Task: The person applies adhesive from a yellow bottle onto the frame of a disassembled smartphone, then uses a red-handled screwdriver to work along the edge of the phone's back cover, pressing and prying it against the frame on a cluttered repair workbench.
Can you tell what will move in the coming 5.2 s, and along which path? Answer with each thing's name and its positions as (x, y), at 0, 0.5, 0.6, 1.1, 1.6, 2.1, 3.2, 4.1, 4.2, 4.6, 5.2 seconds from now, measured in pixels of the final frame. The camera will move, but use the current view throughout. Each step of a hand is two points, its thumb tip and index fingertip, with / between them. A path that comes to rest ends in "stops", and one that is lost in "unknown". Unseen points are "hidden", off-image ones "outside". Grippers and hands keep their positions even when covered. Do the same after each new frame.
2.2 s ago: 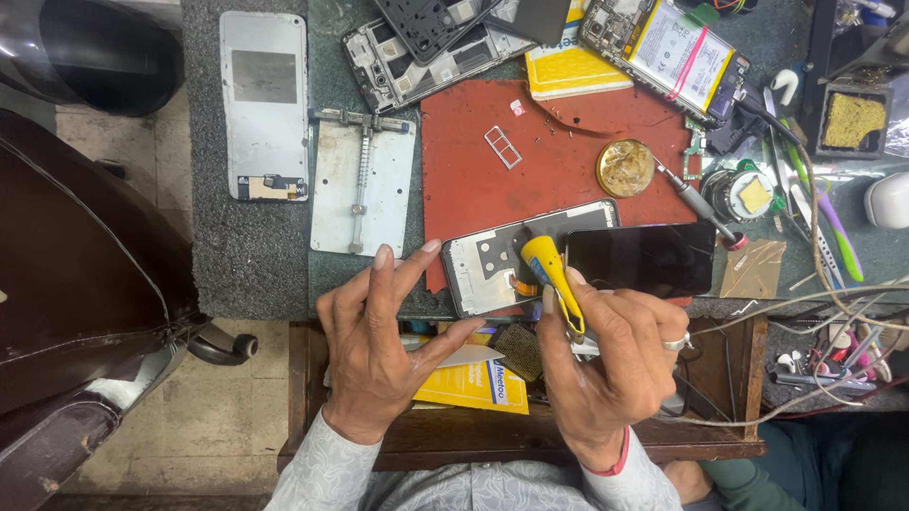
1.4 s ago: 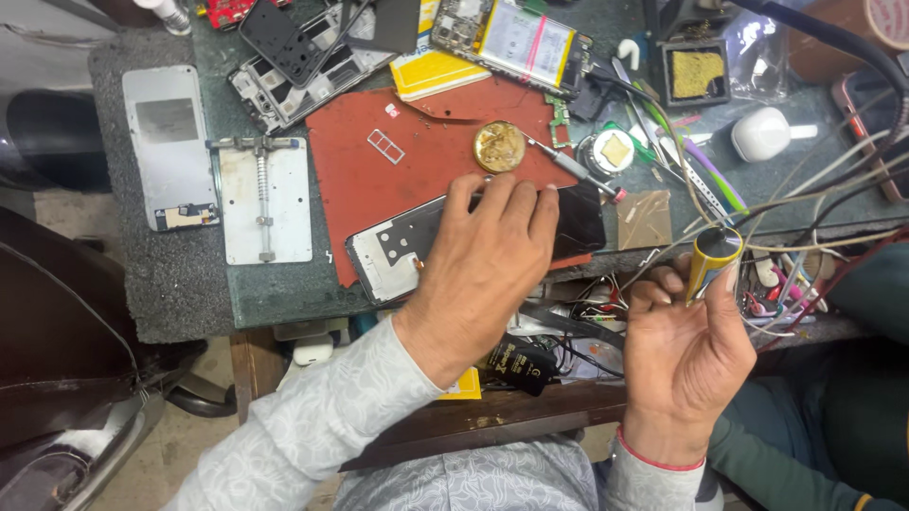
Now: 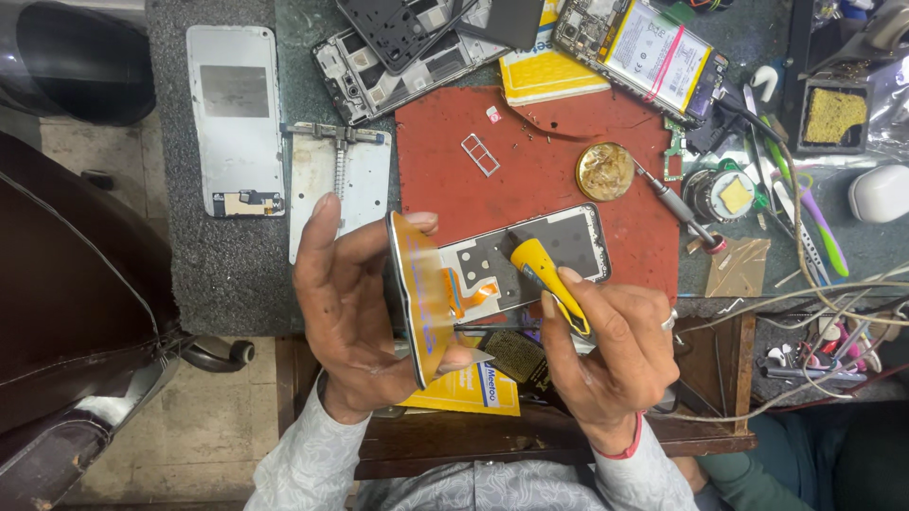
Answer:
yellow adhesive tube: (548, 281) (546, 280) (550, 280) (552, 279) (555, 277) (559, 278) (573, 273) (587, 269) (591, 267) (597, 266) (610, 263)
right hand: (552, 295)/(574, 272) (550, 294)/(572, 271) (552, 293)/(574, 273) (554, 291)/(576, 270) (558, 291)/(580, 270) (562, 291)/(586, 271) (572, 288)/(600, 267) (583, 288)/(611, 266) (588, 285)/(617, 263) (594, 283)/(624, 260) (605, 279)/(639, 258)

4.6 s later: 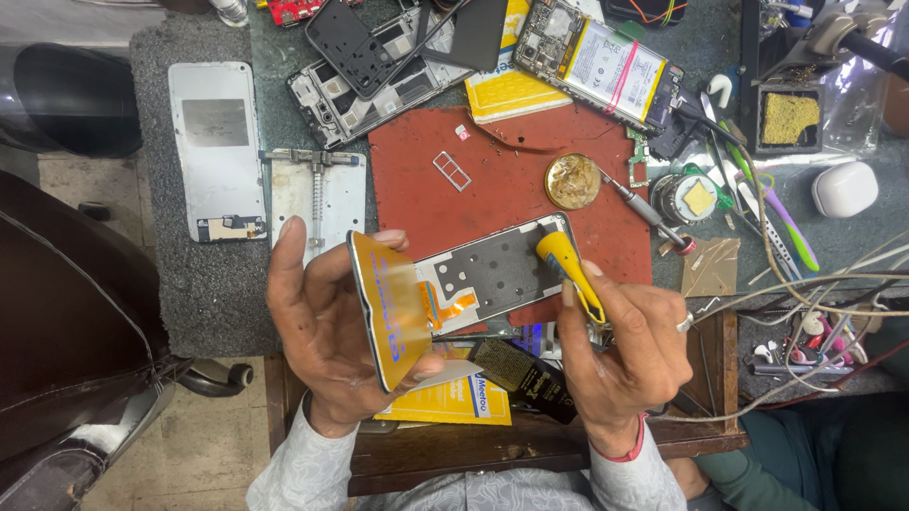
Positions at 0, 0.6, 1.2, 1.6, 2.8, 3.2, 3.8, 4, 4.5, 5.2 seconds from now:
yellow adhesive tube: (570, 273) (581, 270) (588, 267) (595, 266) (603, 276) (606, 278) (607, 284) (610, 289) (614, 295) (609, 283)
right hand: (569, 289)/(592, 266) (578, 285)/(606, 264) (586, 282)/(613, 260) (591, 280)/(619, 260) (599, 289)/(626, 268) (603, 287)/(631, 269) (606, 290)/(629, 273) (609, 296)/(633, 279) (613, 301)/(638, 287) (609, 288)/(633, 271)

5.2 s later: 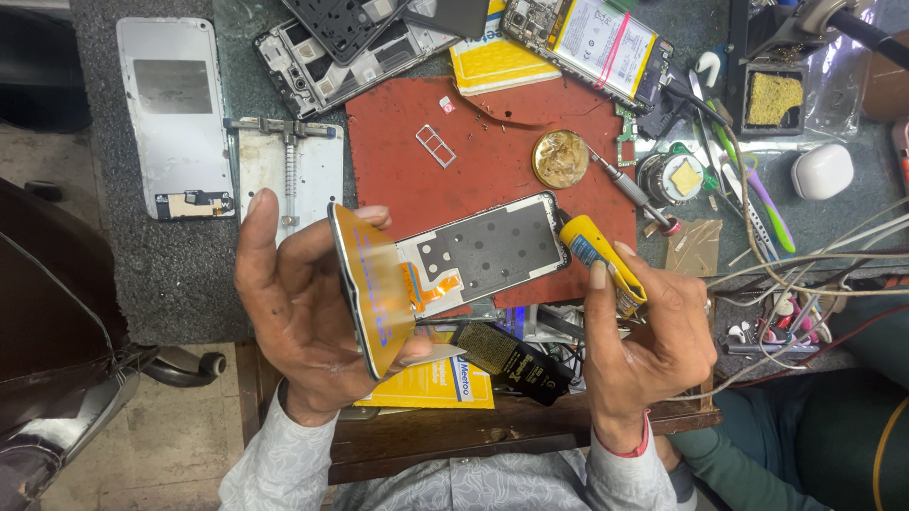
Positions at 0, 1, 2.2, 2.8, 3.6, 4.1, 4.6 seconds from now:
yellow adhesive tube: (601, 260) (610, 281) (621, 304) (627, 320) (632, 308) (635, 317) (616, 287)
left hand: (429, 345)/(268, 212) (432, 356)/(270, 217) (435, 350)/(267, 223) (433, 350)/(267, 227) (432, 351)/(265, 231) (431, 352)/(263, 229) (439, 355)/(271, 227)
right hand: (600, 266)/(625, 247) (609, 288)/(632, 276) (622, 309)/(644, 295) (625, 322)/(652, 307) (630, 312)/(655, 294) (637, 318)/(655, 305) (637, 287)/(644, 247)

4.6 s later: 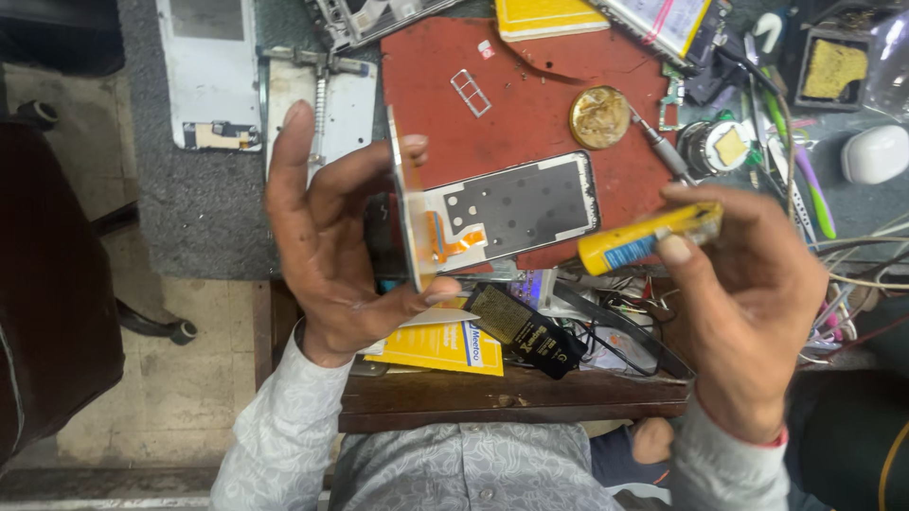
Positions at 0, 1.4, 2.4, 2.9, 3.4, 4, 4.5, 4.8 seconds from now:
yellow adhesive tube: (646, 238) (513, 205) (532, 201) (556, 197) (584, 193) (619, 188) (606, 191) (621, 188)
phone display panel with yellow backing: (405, 203) (437, 190) (429, 191) (420, 193) (409, 197) (404, 201) stops
left hand: (458, 289)/(300, 133) (453, 293)/(299, 117) (454, 282)/(301, 112) (452, 281)/(297, 114) (457, 284)/(295, 118) (451, 279)/(290, 114) (449, 275)/(287, 113) (449, 277)/(290, 123)
right hand: (669, 237)/(680, 198) (521, 202)/(510, 171) (541, 194)/(528, 181) (570, 192)/(562, 164) (599, 188)/(595, 158) (636, 185)/(638, 149) (622, 186)/(619, 156) (637, 182)/(637, 150)

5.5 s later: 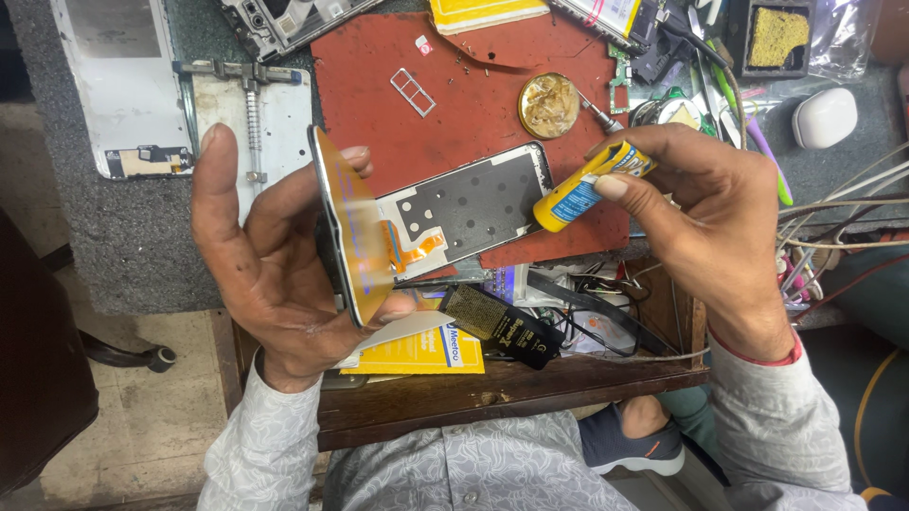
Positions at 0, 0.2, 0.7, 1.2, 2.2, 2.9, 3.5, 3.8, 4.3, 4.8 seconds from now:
yellow adhesive tube: (589, 186) (582, 189) (581, 189) (603, 183) (607, 185) (612, 182) (621, 181) (632, 177) (636, 175) (647, 159)
right hand: (606, 181)/(605, 147) (601, 184)/(600, 148) (603, 183)/(599, 150) (622, 180)/(620, 146) (625, 180)/(625, 146) (632, 181)/(632, 148) (638, 177)/(638, 148) (652, 175)/(652, 143) (654, 173)/(657, 138) (667, 156)/(676, 126)

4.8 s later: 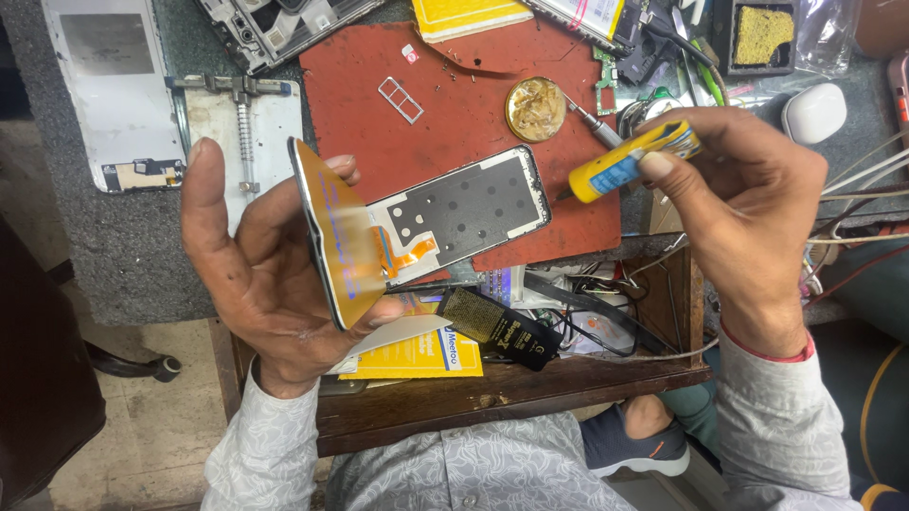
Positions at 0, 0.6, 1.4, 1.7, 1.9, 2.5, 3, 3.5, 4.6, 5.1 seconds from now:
yellow adhesive tube: (631, 159) (790, 193) (797, 169) stops
phone display panel with yellow backing: (338, 233) (326, 243) (339, 272) (540, 288) (556, 286) (489, 244) (470, 246) (461, 244) (443, 252) (448, 257)
left hand: (399, 307)/(203, 174) (392, 317)/(196, 182) (421, 357)/(193, 186) (523, 352)/(475, 210) (537, 335)/(548, 202) (437, 349)/(352, 267) (418, 343)/(381, 278) (413, 344)/(376, 274) (399, 338)/(357, 279) (394, 325)/(360, 285)
right hand: (652, 155)/(660, 126) (826, 201)/(814, 165) (744, 294)/(820, 250) (629, 353)/(706, 242) (597, 333)/(585, 219) (559, 286)/(536, 165) (545, 275)/(509, 165) (534, 277)/(496, 168) (513, 284)/(476, 171) (517, 261)/(481, 185)

